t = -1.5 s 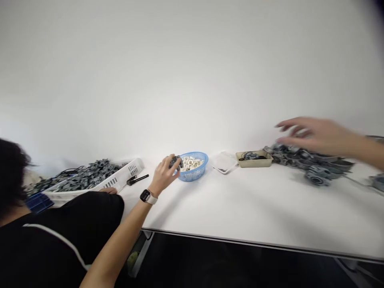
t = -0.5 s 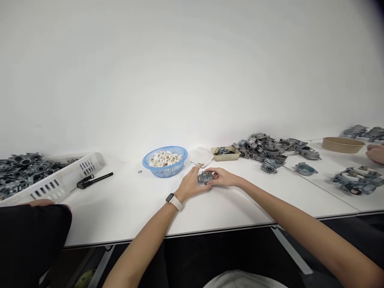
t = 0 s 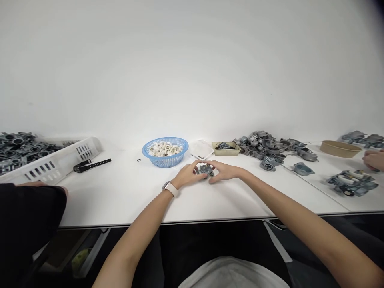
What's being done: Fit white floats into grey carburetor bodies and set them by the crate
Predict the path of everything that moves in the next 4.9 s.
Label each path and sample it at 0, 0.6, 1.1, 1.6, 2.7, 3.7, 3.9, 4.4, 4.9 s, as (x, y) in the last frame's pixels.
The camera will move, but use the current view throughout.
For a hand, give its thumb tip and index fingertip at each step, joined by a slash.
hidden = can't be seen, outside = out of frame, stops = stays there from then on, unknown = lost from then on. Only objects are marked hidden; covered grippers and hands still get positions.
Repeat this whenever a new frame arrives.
white plastic float: hidden hidden hidden (173, 147) (206, 167) stops
small metal pin: hidden hidden hidden hidden hidden hidden hidden (205, 155) (209, 162)
left hand: (207, 175)/(204, 163) (208, 175)/(201, 172) unknown
right hand: (211, 182)/(203, 162) (181, 150)/(174, 146) unknown

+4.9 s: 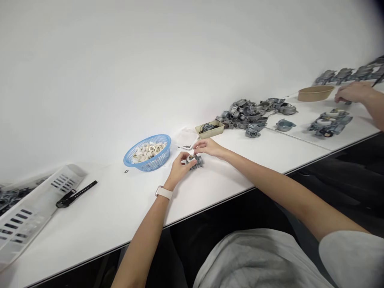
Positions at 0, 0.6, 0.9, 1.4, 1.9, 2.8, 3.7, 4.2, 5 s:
small metal pin: (194, 150) (193, 153) (192, 153) (216, 163) (206, 161) (203, 154) (193, 153) (192, 153) hidden
right hand: (194, 153)/(193, 150) (192, 154)/(194, 151) (191, 152)/(192, 153) (194, 146)/(193, 150) (217, 167)/(211, 166) (213, 161)/(209, 161) (194, 154)/(193, 153) stops

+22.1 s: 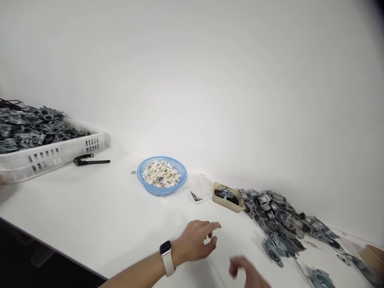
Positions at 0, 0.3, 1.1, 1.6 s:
left hand: (214, 239)/(221, 229) (209, 221)/(216, 215) (203, 224)/(209, 218) (204, 226)/(210, 219)
right hand: (231, 248)/(227, 239) (229, 205)/(218, 208) (216, 210)/(208, 213) (213, 211)/(206, 214)

